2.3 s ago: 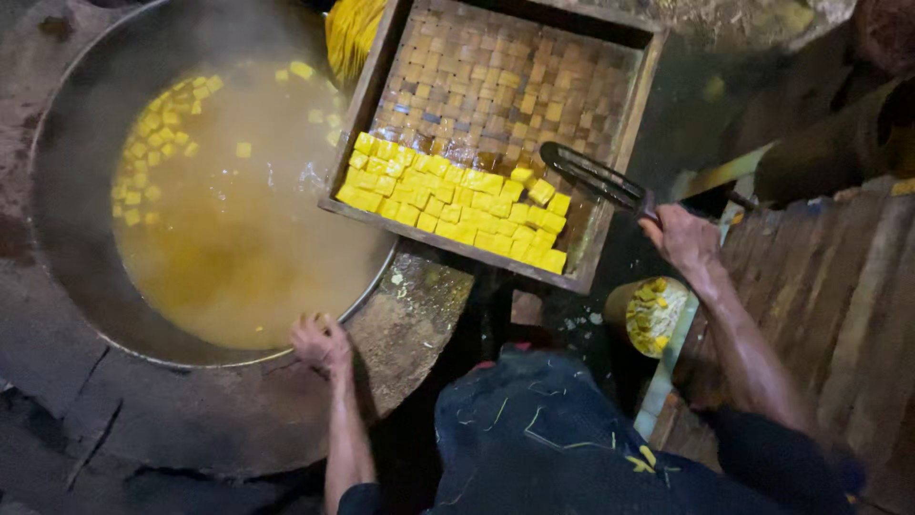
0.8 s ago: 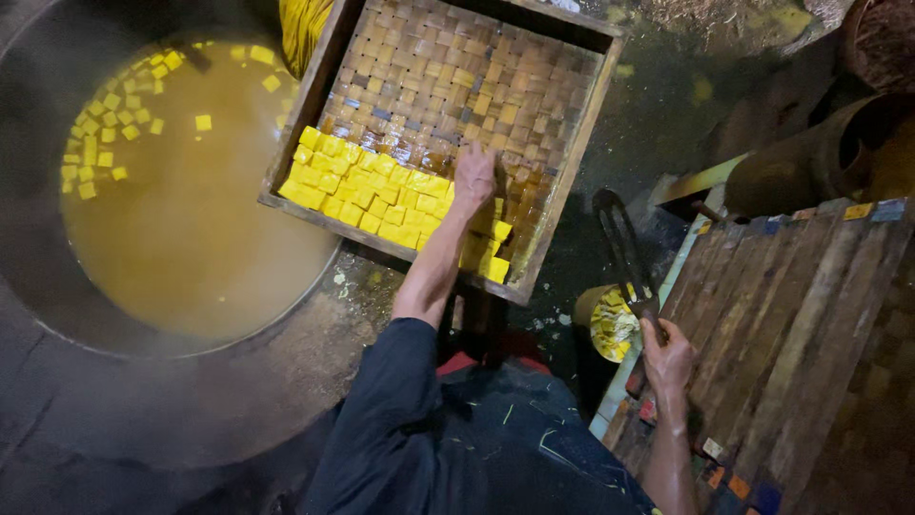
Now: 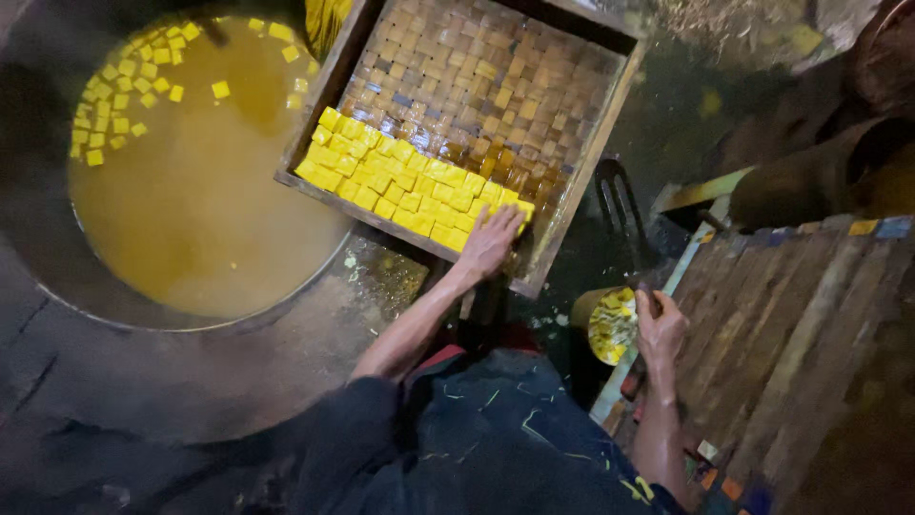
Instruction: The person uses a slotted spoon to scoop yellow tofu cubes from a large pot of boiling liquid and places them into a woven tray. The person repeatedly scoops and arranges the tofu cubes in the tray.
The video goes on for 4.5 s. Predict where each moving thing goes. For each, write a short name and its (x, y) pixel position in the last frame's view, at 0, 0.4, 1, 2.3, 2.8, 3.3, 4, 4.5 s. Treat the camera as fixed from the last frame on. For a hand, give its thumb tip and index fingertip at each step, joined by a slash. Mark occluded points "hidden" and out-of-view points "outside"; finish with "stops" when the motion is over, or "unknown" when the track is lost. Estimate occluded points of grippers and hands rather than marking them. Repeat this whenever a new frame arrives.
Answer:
black slotted spoon: (625, 236) (584, 206) (220, 189) (267, 121) (226, 124) (122, 99) (382, 107) (402, 103)
scoop of yellow tofu cubes: hidden hidden hidden (261, 89) (220, 111) (108, 83) (358, 96) (377, 112)
left hand: (506, 240)/(524, 209) (307, 271)/(287, 258) (237, 299)/(207, 292) (272, 308)/(249, 305) (278, 306)/(250, 303) (267, 294)/(236, 294) (261, 300)/(236, 300) (247, 289)/(224, 287)
right hand: (641, 292)/(654, 292) (594, 267)/(601, 269) (247, 206)/(254, 227) (272, 145)/(290, 163) (220, 122)/(248, 134) (153, 111)/(178, 121) (420, 140)/(434, 134) (439, 142)/(449, 127)

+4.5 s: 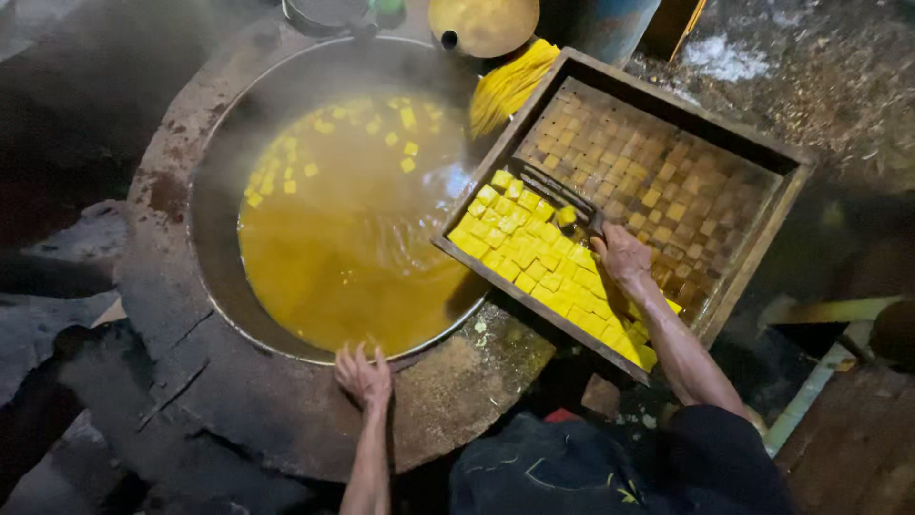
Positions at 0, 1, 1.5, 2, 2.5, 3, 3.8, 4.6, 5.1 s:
black slotted spoon: (558, 197) (700, 276) (736, 305) (583, 201) (370, 205) (363, 148) (328, 198) (316, 177) (353, 167)
scoop of yellow tofu cubes: hidden hidden hidden hidden hidden (351, 117) (320, 191) (315, 168) (350, 156)
left hand: (381, 341)/(361, 335) (595, 226)/(588, 207) (526, 197)/(517, 186) (364, 296)/(338, 289) (358, 328)/(336, 323) (377, 342)/(353, 339) (378, 342)/(360, 347) (374, 341)/(355, 341) (376, 346)/(356, 341)
right hand: (588, 237)/(598, 224) (712, 339)/(726, 333) (737, 377)/(752, 375) (593, 267)/(593, 274) (379, 216)/(390, 237) (357, 151)/(375, 155) (331, 201)/(351, 205) (336, 196)/(350, 207) (353, 175)/(371, 190)

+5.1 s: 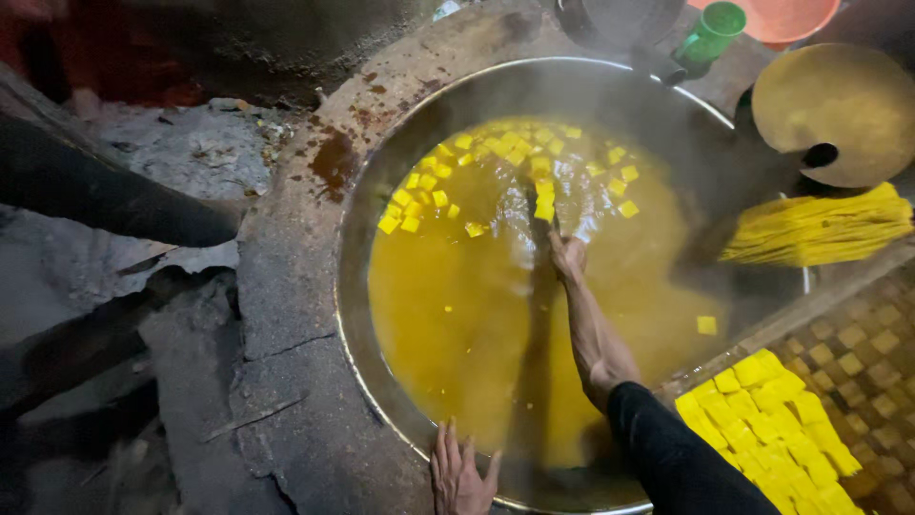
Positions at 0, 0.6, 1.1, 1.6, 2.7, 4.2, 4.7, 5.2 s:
black slotted spoon: (549, 212) (669, 174) outside outside outside (424, 259) (531, 257) (501, 169)
scoop of yellow tofu cubes: (543, 190) (660, 135) (898, 461) (886, 504) outside hidden hidden hidden
scoop of yellow tofu cubes: hidden hidden hidden hidden hidden (408, 226) (523, 239) (495, 133)
left hand: (497, 454)/(470, 428) (491, 436)/(464, 418) (491, 440)/(470, 424) (616, 457)/(612, 442) outside (479, 460)/(450, 428) (494, 467)/(458, 430) (490, 462)/(457, 432)
right hand: (545, 222)/(554, 245) (673, 230)/(669, 235) outside outside outside (424, 269)/(439, 283) (540, 281)/(557, 289) (518, 216)/(516, 227)

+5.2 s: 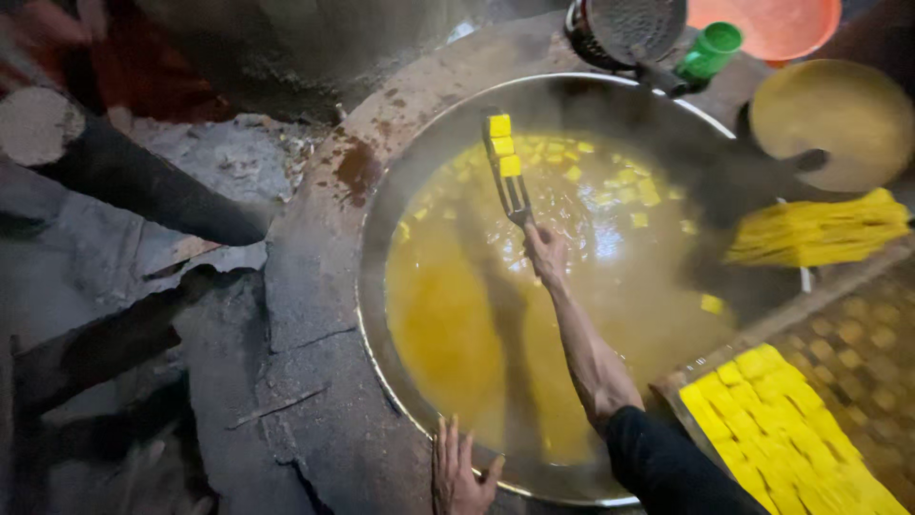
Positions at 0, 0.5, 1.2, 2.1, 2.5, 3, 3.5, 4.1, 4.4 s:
black slotted spoon: (510, 179) (844, 433) outside outside outside outside outside (612, 302) (649, 288)
scoop of yellow tofu cubes: (505, 146) (799, 372) outside outside outside outside hidden hidden hidden
left hand: (500, 457)/(469, 429) (488, 437)/(466, 421) outside outside outside outside outside/(716, 509) (532, 463)/(506, 429) (534, 472)/(505, 443)
right hand: (527, 223)/(525, 234) outside outside outside outside outside outside (614, 319)/(612, 334) (634, 287)/(643, 300)

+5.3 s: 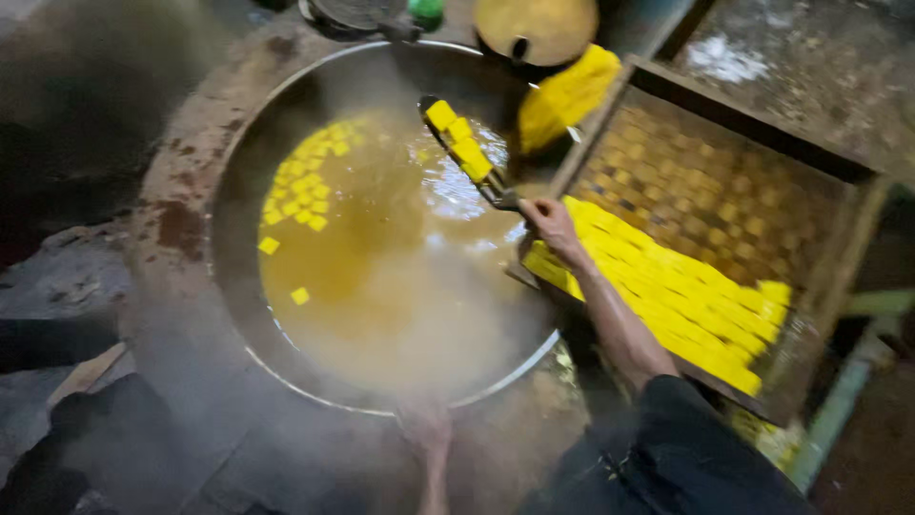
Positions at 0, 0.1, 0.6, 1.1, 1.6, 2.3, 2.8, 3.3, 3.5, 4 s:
black slotted spoon: (472, 160) (543, 180) (651, 208) (670, 225) (646, 190) (392, 244) (329, 208) (325, 224) (321, 232) (374, 223)
scoop of yellow tofu cubes: (459, 140) (525, 158) (616, 195) (610, 203) hidden hidden hidden hidden hidden hidden
scoop of yellow tofu cubes: hidden hidden hidden hidden hidden hidden hidden (294, 220) (292, 223) (362, 211)
left hand: (440, 386)/(417, 378) (439, 384)/(415, 374) (438, 379)/(421, 373) (495, 317)/(486, 306) (436, 360)/(414, 352) (441, 377)/(400, 371) (431, 388)/(423, 375) (427, 386)/(420, 373) (429, 387)/(424, 374) (456, 383)/(423, 379)
right hand: (521, 202)/(521, 213) (588, 219)/(588, 222) (676, 237)/(689, 230) (704, 265)/(715, 258) (665, 268)/(667, 261) (410, 252)/(427, 259) (326, 214)/(345, 206) (331, 230)/(343, 219) (327, 238)/(342, 233) (393, 237)/(407, 248)

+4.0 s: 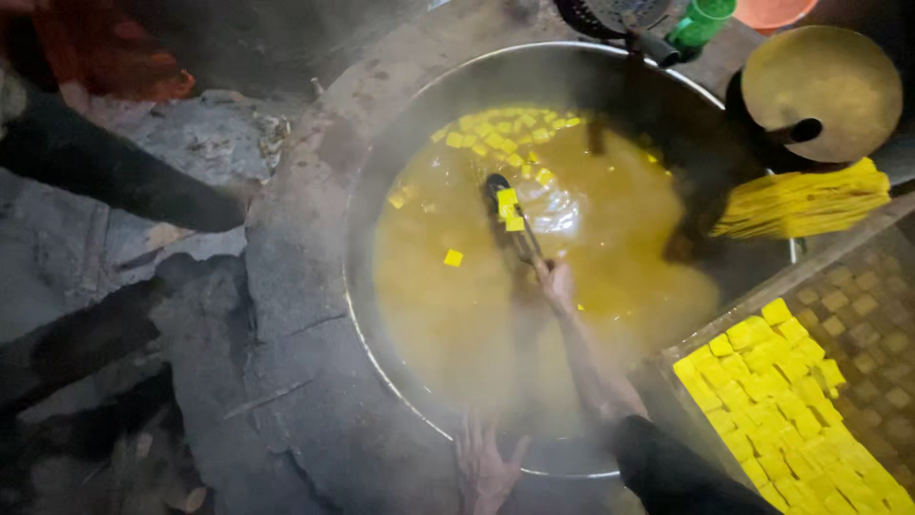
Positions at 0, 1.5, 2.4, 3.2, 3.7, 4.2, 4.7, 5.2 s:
black slotted spoon: (518, 229) outside outside (487, 310) (433, 252) (419, 224) (528, 231) outside
scoop of yellow tofu cubes: (509, 209) (897, 419) (857, 434) hidden hidden hidden hidden hidden
scoop of yellow tofu cubes: hidden hidden hidden hidden (408, 225) (400, 193) (502, 182) (905, 428)
left hand: (528, 440)/(493, 413) (583, 452)/(576, 432) (546, 453)/(536, 438) (519, 414)/(491, 390) (527, 425)/(500, 406) (524, 424)/(498, 403) (521, 415)/(497, 398) (507, 442)/(496, 430)
right hand: (530, 253)/(535, 268) outside outside (506, 328)/(522, 333) (435, 260)/(453, 261) (433, 250)/(441, 250) (561, 276)/(569, 270) outside

